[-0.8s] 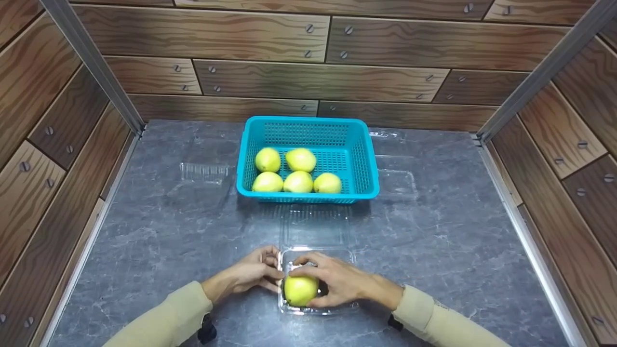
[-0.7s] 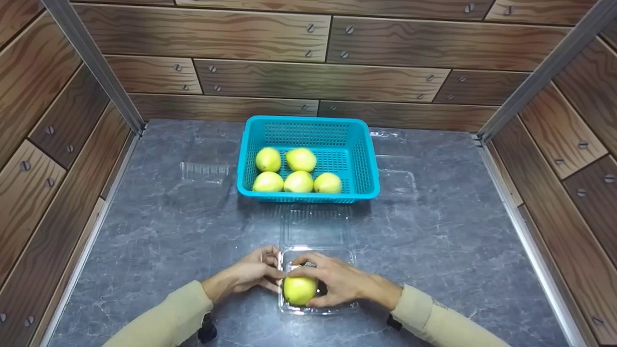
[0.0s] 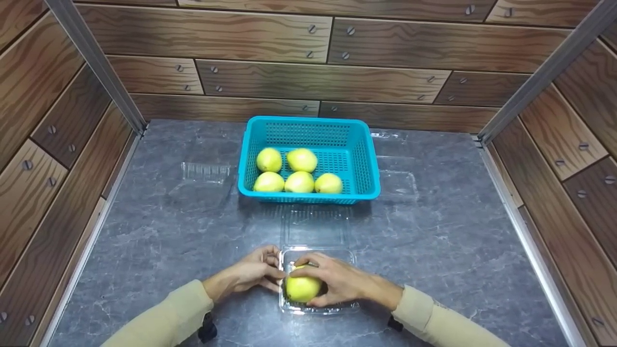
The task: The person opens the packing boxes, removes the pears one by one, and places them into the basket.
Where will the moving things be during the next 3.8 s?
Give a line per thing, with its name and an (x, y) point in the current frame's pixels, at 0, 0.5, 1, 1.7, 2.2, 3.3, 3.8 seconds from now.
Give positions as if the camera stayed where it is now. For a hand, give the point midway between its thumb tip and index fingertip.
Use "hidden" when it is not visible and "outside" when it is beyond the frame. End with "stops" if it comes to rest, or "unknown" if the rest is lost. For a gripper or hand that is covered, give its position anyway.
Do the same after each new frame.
yellow-green pear: (304, 286) (311, 277) (321, 250) (328, 205) (336, 172) (337, 164) (336, 166)
right hand: (308, 290) (316, 283) (327, 257) (333, 213) (339, 180) (342, 168) (340, 170)

